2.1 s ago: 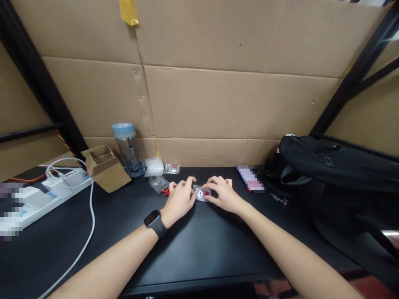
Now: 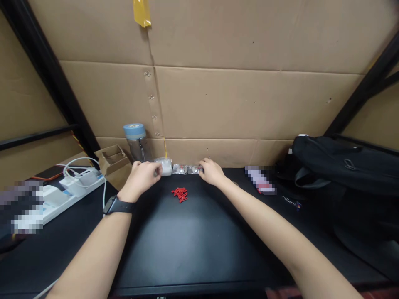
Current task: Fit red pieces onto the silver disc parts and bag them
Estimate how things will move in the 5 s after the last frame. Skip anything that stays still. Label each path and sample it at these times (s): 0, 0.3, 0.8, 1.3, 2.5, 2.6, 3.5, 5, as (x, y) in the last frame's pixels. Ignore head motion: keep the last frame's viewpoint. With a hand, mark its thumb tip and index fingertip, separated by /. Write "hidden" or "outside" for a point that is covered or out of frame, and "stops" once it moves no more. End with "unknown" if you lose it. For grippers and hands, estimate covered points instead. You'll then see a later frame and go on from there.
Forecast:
silver disc: hidden hidden (232, 186) (233, 185) (210, 190) (210, 191) (210, 190) (217, 214)
small red plastic piece: hidden hidden hidden (183, 186) (207, 192) (207, 192) (208, 191) (218, 211)
left hand: (157, 175)/(159, 175) (163, 173)/(165, 172) (182, 190)/(182, 189) (183, 186)/(182, 189) (205, 191)/(207, 193) (205, 191)/(208, 193) (206, 191)/(208, 192) (183, 190)/(186, 186)
right hand: (202, 171)/(199, 166) (223, 174)/(219, 170) (233, 190)/(227, 184) (234, 190)/(230, 182) (210, 204)/(211, 186) (210, 203)/(211, 186) (212, 196)/(212, 194) (232, 193)/(225, 186)

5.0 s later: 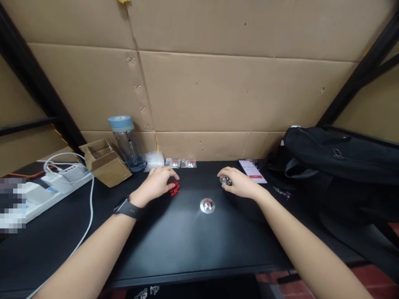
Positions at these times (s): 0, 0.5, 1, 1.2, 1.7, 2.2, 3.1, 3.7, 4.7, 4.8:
small clear zip bag: hidden hidden hidden hidden hidden hidden hidden hidden (158, 158) (168, 161)
silver disc: (224, 179) (225, 178) (224, 175) (213, 177) (201, 182) (201, 183) (208, 183) (219, 195) stops
small red plastic piece: hidden (175, 183) (189, 182) (198, 185) (199, 184) (199, 184) (210, 183) (220, 192) stops
left hand: (175, 184)/(178, 180) (174, 183)/(174, 185) (190, 182)/(190, 184) (197, 186)/(195, 187) (199, 183)/(200, 182) (197, 183)/(199, 185) (195, 183)/(199, 181) (208, 202)/(210, 205) (157, 165)/(156, 167) (169, 167)/(169, 168)
right hand: (224, 185)/(218, 178) (227, 183)/(222, 178) (225, 182)/(220, 174) (214, 185)/(211, 174) (202, 193)/(202, 177) (200, 194)/(202, 179) (212, 184)/(213, 187) (223, 191)/(226, 192) (224, 193)/(219, 193) (225, 193)/(219, 193)

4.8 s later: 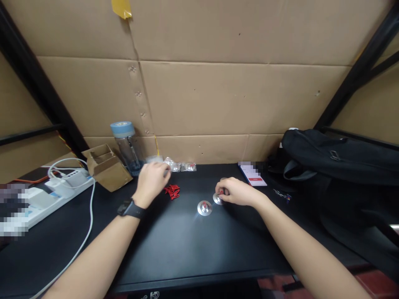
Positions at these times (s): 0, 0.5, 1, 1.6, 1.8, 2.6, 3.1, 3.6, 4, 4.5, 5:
small clear zip bag: (168, 164) (204, 185) (204, 185) (204, 185) (204, 185) (204, 185) (204, 185) (207, 191) (208, 188) (205, 186) (200, 187)
silver disc: (204, 208) (203, 207) (201, 206) (196, 181) (201, 182) (203, 185) (214, 182) (219, 187) (221, 186) (220, 194) (211, 195)
silver disc: (218, 199) (218, 198) (219, 197) (211, 176) (205, 182) (204, 185) (215, 182) (221, 186) (222, 186) (220, 193) (211, 194)
small red plastic piece: (206, 205) hidden hidden (194, 181) (199, 181) hidden hidden hidden hidden hidden hidden
small red plastic piece: (221, 193) (220, 193) (221, 193) (214, 177) (208, 182) (213, 180) (217, 179) (220, 184) (220, 184) (219, 190) (211, 191)
left hand: (169, 171)/(169, 172) (212, 208)/(210, 206) (204, 201)/(200, 206) (194, 179)/(195, 181) (197, 179)/(198, 182) (200, 186)/(200, 187) (200, 198)/(204, 189) (202, 199)/(204, 199) (202, 198)/(206, 197) (203, 209)/(211, 203) (201, 213)/(213, 205)
right hand: (225, 196)/(219, 196) (223, 196)/(218, 197) (223, 194)/(218, 198) (216, 175)/(222, 180) (209, 181)/(214, 186) (205, 186)/(201, 180) (214, 188)/(207, 180) (221, 196)/(213, 187) (221, 196)/(213, 187) (222, 203)/(215, 195) (212, 203)/(212, 193)

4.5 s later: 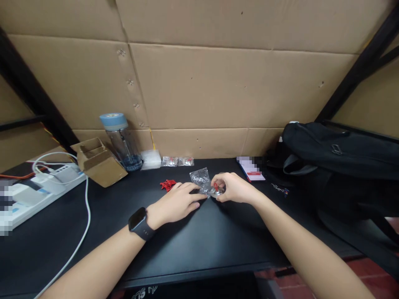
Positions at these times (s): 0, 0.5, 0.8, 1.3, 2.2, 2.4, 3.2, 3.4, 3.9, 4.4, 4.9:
small clear zip bag: (202, 181) (197, 182) (197, 182) (198, 184) (200, 183) (200, 181) (198, 184) (198, 184) (206, 169) (199, 161) (200, 161)
silver disc: (218, 189) (208, 190) (206, 191) (203, 192) hidden hidden hidden hidden hidden hidden hidden
silver disc: (218, 188) (209, 189) (206, 190) (204, 191) hidden hidden hidden hidden hidden hidden hidden
small red plastic piece: (216, 185) (209, 186) (206, 187) hidden hidden hidden hidden hidden hidden hidden hidden
left hand: (200, 205)/(209, 198) (199, 208)/(211, 200) (199, 208)/(210, 201) (195, 206)/(209, 202) (192, 187)/(191, 187) (191, 183)/(191, 183) (194, 190)/(198, 185) (192, 183)/(195, 183) (178, 174)/(184, 171) (173, 181)/(174, 180) (175, 186)/(174, 188)
right hand: (220, 198)/(213, 190) (210, 198)/(209, 189) (213, 193)/(211, 190) (205, 187)/(207, 181) (207, 185)/(208, 187) (209, 181)/(210, 182) (204, 186)/(200, 185) (204, 180)/(202, 181) (209, 170)/(208, 167) (205, 160)/(207, 156) (225, 181)/(219, 171)

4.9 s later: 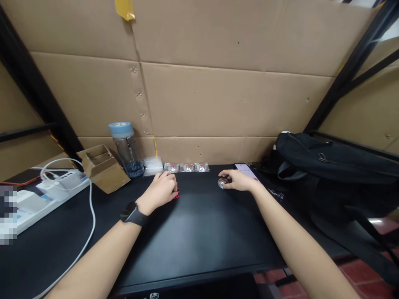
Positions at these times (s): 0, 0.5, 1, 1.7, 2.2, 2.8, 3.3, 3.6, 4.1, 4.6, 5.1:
silver disc: (223, 183) (223, 182) (218, 177) (195, 186) (196, 187) (199, 187) (200, 189) (200, 190) (201, 193) (198, 197) (206, 199)
small red plastic piece: hidden (183, 187) (191, 188) (194, 186) (196, 187) (198, 189) (198, 190) (197, 190) (195, 193) (202, 196) (209, 196)
left hand: (177, 192)/(176, 194) (183, 188)/(180, 190) (192, 190)/(189, 190) (194, 185)/(196, 187) (193, 185)/(195, 187) (196, 187)/(196, 188) (196, 189)/(198, 190) (194, 186)/(198, 183) (199, 201)/(200, 186) (199, 205)/(200, 193) (177, 183)/(180, 182)
right hand: (225, 187)/(219, 177) (225, 188)/(219, 181) (219, 184)/(214, 177) (195, 197)/(197, 179) (196, 197)/(201, 187) (201, 189)/(199, 191) (202, 191)/(200, 193) (203, 192)/(202, 194) (203, 194)/(203, 195) (208, 196)/(209, 197) (214, 192)/(214, 194)

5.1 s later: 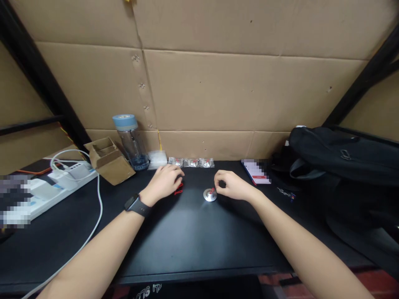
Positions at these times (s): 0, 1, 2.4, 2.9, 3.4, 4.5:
silver disc: hidden (226, 178) (228, 179) (214, 172) (202, 179) (204, 181)
small red plastic piece: hidden hidden (181, 190) (190, 175) (200, 181) (202, 183)
small clear zip bag: hidden (156, 158) (202, 187) (202, 187) (202, 187) hidden
left hand: (181, 178)/(184, 177) (155, 164)/(158, 162) (181, 192)/(180, 191) (190, 175)/(189, 177) (200, 179)/(201, 182) (201, 183)/(202, 184)
right hand: (218, 188)/(218, 190) (224, 181)/(222, 184) (233, 184)/(226, 178) (216, 180)/(212, 163) (202, 190)/(200, 171) (206, 185)/(207, 188)

